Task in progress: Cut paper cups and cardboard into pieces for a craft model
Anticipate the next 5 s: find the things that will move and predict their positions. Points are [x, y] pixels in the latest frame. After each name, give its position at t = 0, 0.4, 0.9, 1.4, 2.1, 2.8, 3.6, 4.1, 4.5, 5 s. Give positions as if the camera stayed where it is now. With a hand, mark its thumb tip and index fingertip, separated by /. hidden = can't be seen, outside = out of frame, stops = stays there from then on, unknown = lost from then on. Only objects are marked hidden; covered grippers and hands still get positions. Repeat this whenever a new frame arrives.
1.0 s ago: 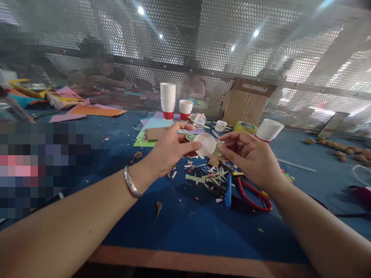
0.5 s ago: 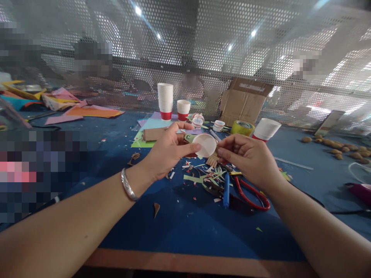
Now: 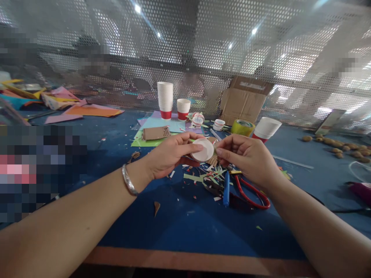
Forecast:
small round white paper-cup craft piece with green tabs: [202, 150] [200, 156] [199, 159] [198, 155] [197, 160] [196, 159] [201, 156] [205, 153] [211, 148] [211, 149]
left hand: [206, 147]/[206, 141] [207, 147]/[209, 146] [208, 149]/[209, 151] [205, 144]/[209, 144] [208, 150]/[205, 156] [205, 148]/[203, 154] [203, 156]/[209, 143] [208, 154]/[211, 148] [208, 163]/[214, 136] [210, 163]/[212, 140]
right hand: [212, 153]/[216, 151] [212, 154]/[215, 154] [211, 157]/[215, 156] [211, 156]/[216, 154] [210, 155]/[213, 156] [210, 154]/[213, 154] [211, 158]/[213, 153] [204, 165]/[206, 145] [210, 161]/[211, 131] [211, 167]/[212, 141]

